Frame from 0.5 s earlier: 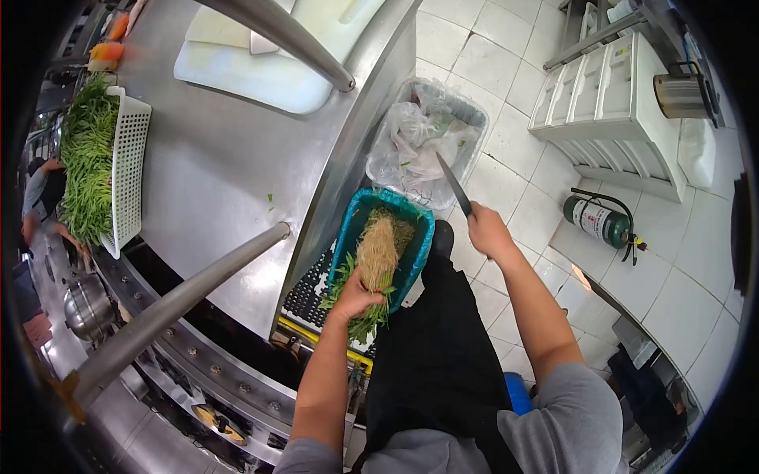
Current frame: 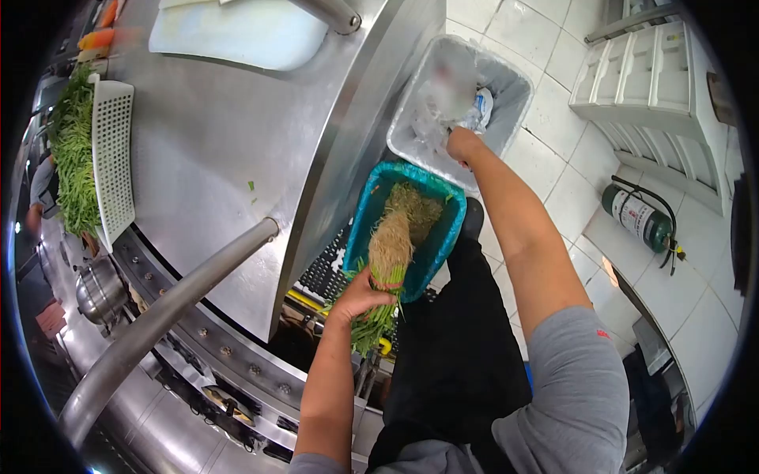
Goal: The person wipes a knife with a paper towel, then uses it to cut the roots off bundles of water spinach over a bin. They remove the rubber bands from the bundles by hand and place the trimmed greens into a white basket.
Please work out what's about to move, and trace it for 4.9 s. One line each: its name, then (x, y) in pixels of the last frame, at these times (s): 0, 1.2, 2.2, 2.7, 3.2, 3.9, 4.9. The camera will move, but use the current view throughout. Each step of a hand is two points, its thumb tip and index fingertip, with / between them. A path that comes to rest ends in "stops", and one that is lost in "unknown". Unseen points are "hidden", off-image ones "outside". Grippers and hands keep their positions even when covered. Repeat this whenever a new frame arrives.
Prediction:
kitchen knife with black handle: (449, 130) (423, 274) (419, 273) (419, 279) (431, 307) (343, 419) (127, 363)
bundle of water spinach: (377, 290) (358, 320) (365, 332) (367, 349) (279, 402) (80, 320) (52, 157)
red rubber band: (387, 286) (372, 290) (373, 295) (360, 310) (269, 371) (62, 328) hidden
left hand: (394, 300)/(391, 266) (375, 305)/(383, 293) (377, 307)/(384, 295) (351, 324)/(379, 309) (262, 386)/(283, 366) (74, 347)/(69, 323) (62, 190)/(59, 183)
right hand: (455, 147)/(454, 150) (448, 292)/(450, 287) (452, 300)/(455, 293) (450, 299)/(453, 295) (455, 327)/(461, 321) (358, 451)/(378, 452) (132, 375)/(136, 374)

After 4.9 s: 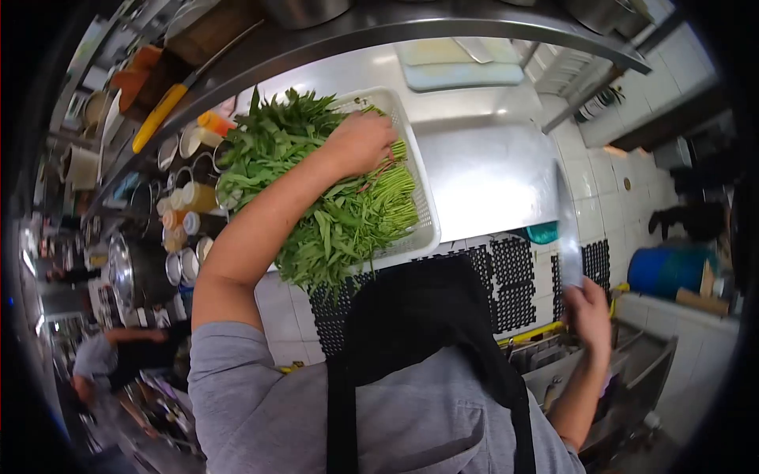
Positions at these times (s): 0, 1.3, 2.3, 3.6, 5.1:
kitchen knife with black handle: (569, 243) (380, 239) (358, 232) (583, 236) (616, 298)
red rubber band: hidden (383, 164) hidden (568, 154) hidden
left hand: (384, 154)/(386, 139) (381, 152)/(385, 145) (377, 152)/(384, 146) (562, 102)/(570, 113) (621, 249)/(627, 237)
right hand: (569, 289)/(567, 289) (371, 261)/(373, 264) (343, 249)/(347, 251) (575, 251)/(574, 251) (617, 334)/(618, 315)

